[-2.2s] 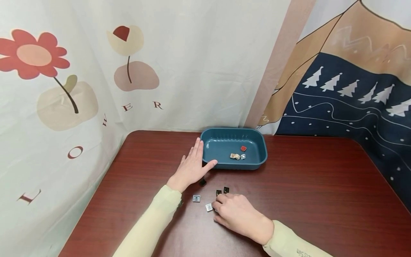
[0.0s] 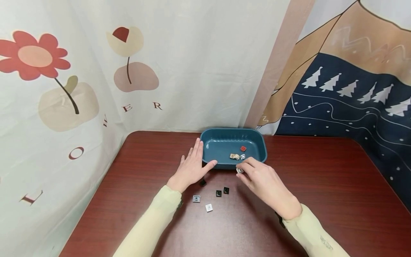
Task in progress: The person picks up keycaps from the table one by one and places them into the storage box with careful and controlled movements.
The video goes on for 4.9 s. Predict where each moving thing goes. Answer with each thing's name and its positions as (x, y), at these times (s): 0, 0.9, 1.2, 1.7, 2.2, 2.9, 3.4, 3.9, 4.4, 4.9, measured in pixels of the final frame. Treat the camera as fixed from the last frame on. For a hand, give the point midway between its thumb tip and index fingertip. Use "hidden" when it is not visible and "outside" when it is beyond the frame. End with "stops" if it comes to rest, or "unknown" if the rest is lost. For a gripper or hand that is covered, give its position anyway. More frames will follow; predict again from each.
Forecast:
white keycap: (240, 171) (239, 147) (239, 145) (239, 148) (242, 152) stops
right hand: (231, 173) (233, 148) (232, 145) (230, 148) (236, 145) (252, 155) (254, 162) unknown

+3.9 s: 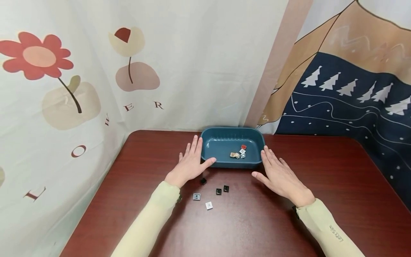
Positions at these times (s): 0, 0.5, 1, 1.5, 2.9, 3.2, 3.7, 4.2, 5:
gray keycap: (196, 196) (196, 196) (196, 196) (196, 196) hidden hidden (217, 153) (220, 152) (224, 150)
left hand: (202, 148) (191, 149) (191, 172) (197, 201) (194, 188) (200, 181) (213, 161) (219, 151) (222, 152)

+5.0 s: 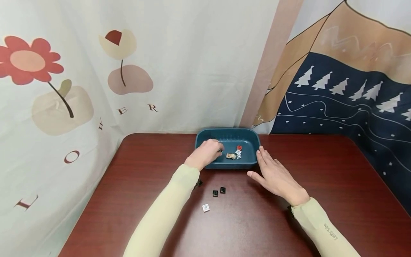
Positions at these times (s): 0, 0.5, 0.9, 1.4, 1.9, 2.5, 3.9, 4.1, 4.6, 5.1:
black keycap: (200, 183) (200, 183) (200, 183) (200, 183) hidden hidden hidden hidden hidden (205, 175)
left hand: (218, 153) (221, 150) (223, 147) (212, 159) (204, 179) (204, 189) (190, 189) (189, 188) (190, 187) (195, 179)

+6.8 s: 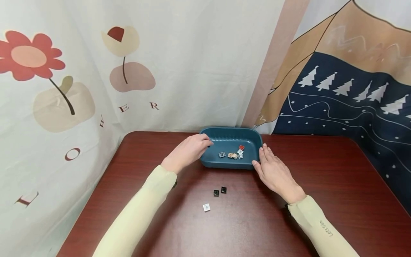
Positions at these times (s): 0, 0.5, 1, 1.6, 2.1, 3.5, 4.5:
black keycap: (209, 145) (212, 150) hidden hidden (208, 153) stops
left hand: (204, 147) (209, 151) (209, 151) (210, 160) (208, 187) (204, 214) (194, 207)

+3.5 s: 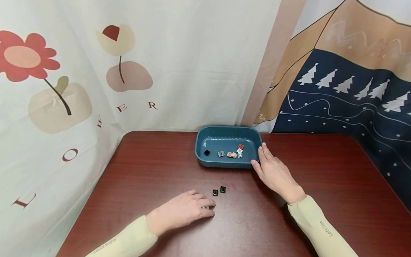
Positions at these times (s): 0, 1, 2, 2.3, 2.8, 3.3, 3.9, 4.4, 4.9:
white keycap: (205, 208) hidden hidden hidden hidden (212, 148) (214, 153) stops
left hand: (202, 214) (193, 207) (189, 166) (193, 156) (200, 146) (209, 149) (212, 151) (217, 153) (222, 172)

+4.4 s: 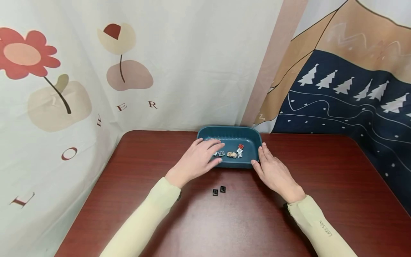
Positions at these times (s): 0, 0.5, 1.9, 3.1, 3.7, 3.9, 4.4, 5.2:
black keycap: (215, 192) (215, 192) hidden hidden hidden hidden hidden (217, 146)
left hand: (217, 153) (222, 172) (212, 194) (208, 193) (209, 181) (209, 175) (214, 162) (213, 149)

